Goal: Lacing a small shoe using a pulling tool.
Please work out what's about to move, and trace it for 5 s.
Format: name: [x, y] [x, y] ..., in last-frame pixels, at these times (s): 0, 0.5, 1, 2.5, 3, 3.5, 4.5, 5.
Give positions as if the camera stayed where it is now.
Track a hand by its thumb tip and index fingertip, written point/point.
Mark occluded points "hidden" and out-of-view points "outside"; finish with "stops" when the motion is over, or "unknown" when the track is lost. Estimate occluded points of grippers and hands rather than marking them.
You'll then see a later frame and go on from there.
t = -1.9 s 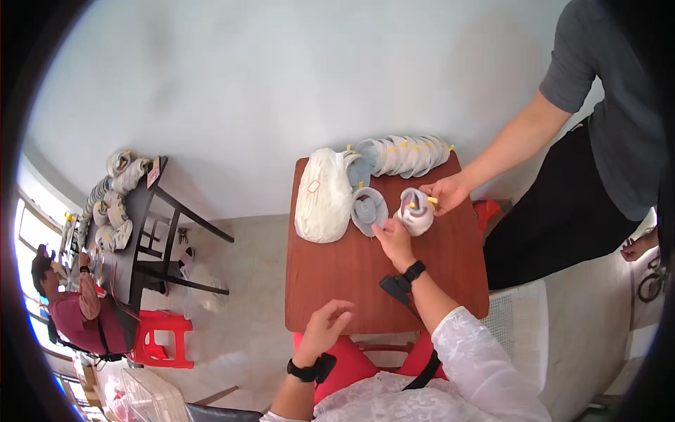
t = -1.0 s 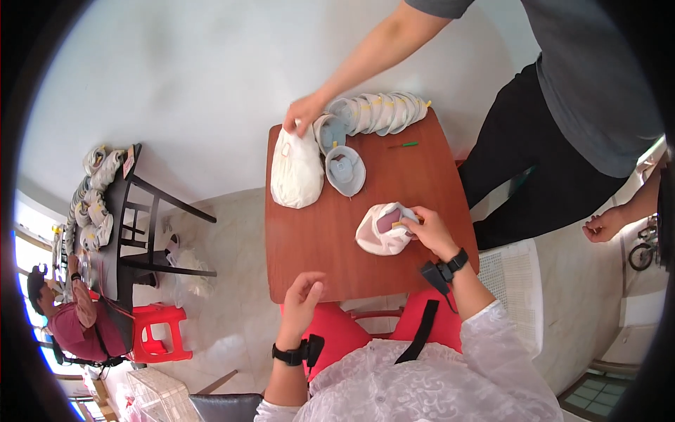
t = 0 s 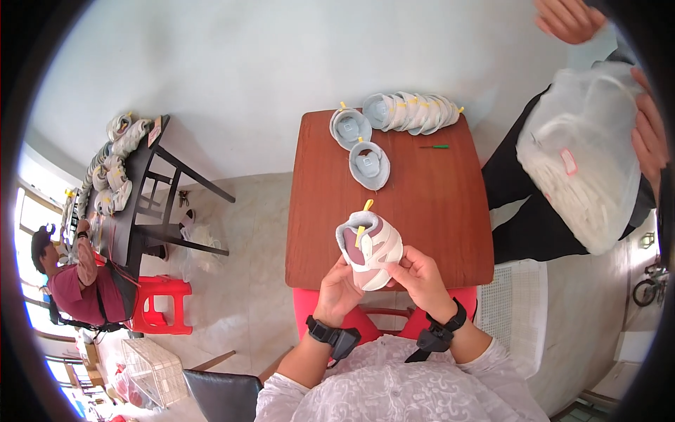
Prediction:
small white and pink shoe upper with yellow tabs: [369, 249] [383, 254] [392, 256] [370, 248] [365, 254] [363, 247] [354, 244] [354, 244]
small white and pink shoe upper with yellow tabs: [369, 166] [369, 166] [369, 166] [369, 166] [370, 171] [429, 223] [390, 268] [387, 267]
left hand: [348, 262]/[362, 243] [358, 258]/[370, 240] [380, 274]/[379, 263] [357, 253]/[356, 239] [355, 259]/[338, 245] [371, 263]/[361, 245] [361, 258]/[381, 248] [361, 258]/[378, 247]
right hand: [390, 265]/[384, 258] [406, 259]/[397, 257] [425, 249]/[423, 230] [414, 238]/[418, 224] [380, 177]/[393, 165] [443, 226]/[445, 215] [415, 279]/[416, 256] [410, 284]/[417, 258]

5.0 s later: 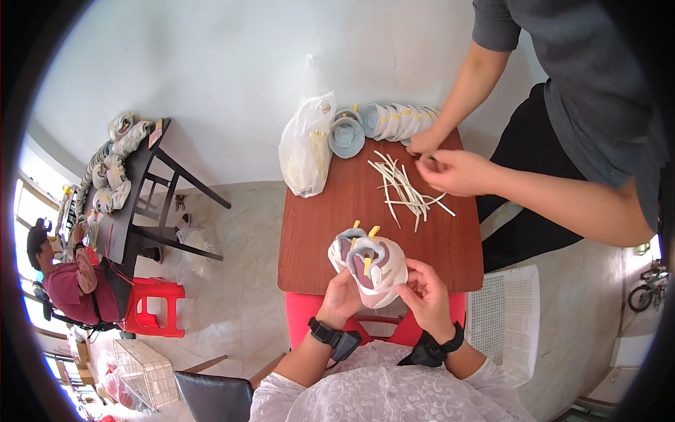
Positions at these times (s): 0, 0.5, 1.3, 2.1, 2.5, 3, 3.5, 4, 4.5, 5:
small white and pink shoe upper with yellow tabs: [344, 249] [344, 249] [344, 249] [344, 249] [344, 249] [344, 249] [351, 254] [381, 272] [388, 279] [384, 276]
small white and pink shoe upper with yellow tabs: [377, 271] [382, 269] [389, 268] [398, 264] [586, 283] stops
left hand: [351, 262]/[368, 252] [358, 268]/[370, 251] [362, 267]/[375, 252] [370, 273]/[379, 258] [351, 270]/[354, 258] [316, 257]/[313, 253] [348, 256]/[326, 240] [364, 267]/[371, 256] [363, 269]/[372, 258] [369, 275]/[377, 252]
right hand: [398, 287]/[405, 262] [405, 279]/[411, 256] [407, 277]/[414, 253] [416, 268]/[425, 250] [442, 263]/[442, 252] [427, 289]/[426, 286] [423, 291]/[420, 290] [406, 281]/[400, 272] [414, 282]/[407, 272] [408, 278]/[399, 269]

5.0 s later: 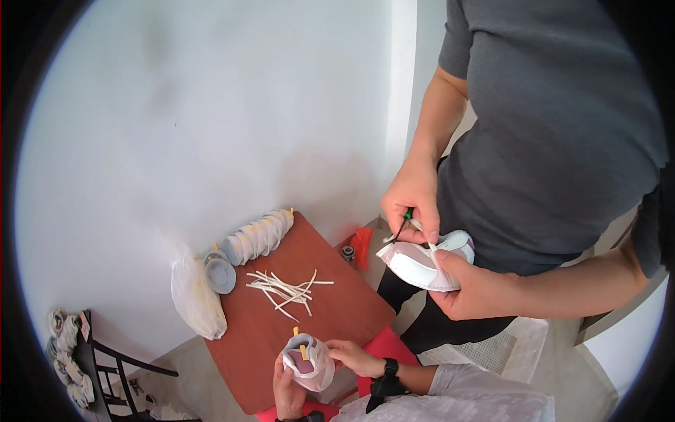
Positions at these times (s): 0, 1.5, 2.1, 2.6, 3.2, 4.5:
small white and pink shoe upper with yellow tabs: [308, 362] [308, 362] [305, 359] [283, 358] stops
left hand: [290, 368]/[288, 349] [287, 370]/[293, 347] [289, 368]/[286, 351] [270, 362]/[262, 357] [286, 371]/[263, 361] [286, 372]/[264, 363]
right hand: [326, 351]/[317, 350] [325, 350]/[317, 349] [325, 352]/[318, 346] [333, 362]/[332, 356] [351, 360]/[347, 340] [352, 359]/[347, 340]

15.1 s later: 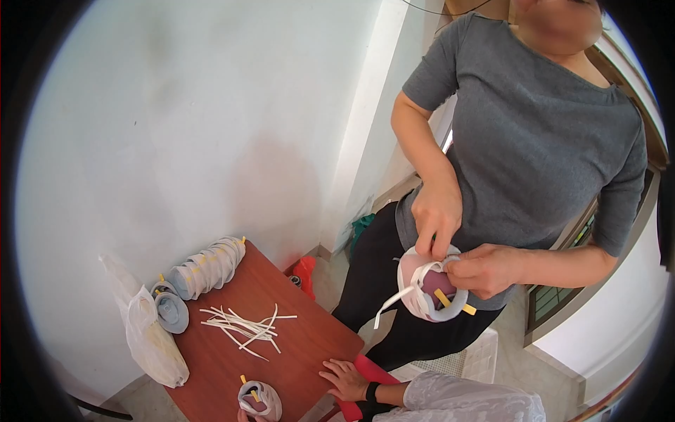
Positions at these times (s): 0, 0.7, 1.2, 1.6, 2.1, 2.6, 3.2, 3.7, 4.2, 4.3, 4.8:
small white and pink shoe upper with yellow tabs: [259, 401] [260, 400] [259, 399] [257, 398] [253, 401] [257, 396] [295, 366] [298, 364] [308, 369] [300, 370] [290, 368]
left hand: [256, 416]/[243, 411] [257, 414]/[243, 410] [256, 414]/[242, 409] [254, 412]/[240, 407] [252, 415]/[238, 411] [272, 403]/[234, 399] [282, 380]/[258, 361] [291, 388]/[258, 359] [307, 387]/[284, 360] [293, 383]/[278, 359] [274, 382]/[260, 359]
right hand: [330, 391]/[321, 372] [330, 390]/[321, 371] [326, 388]/[319, 370] [325, 387]/[318, 369] [324, 392]/[315, 374] [329, 388]/[322, 370] [313, 370]/[296, 351] [319, 360]/[304, 349] [316, 371]/[298, 356] [318, 370]/[299, 353] [318, 381]/[299, 361]

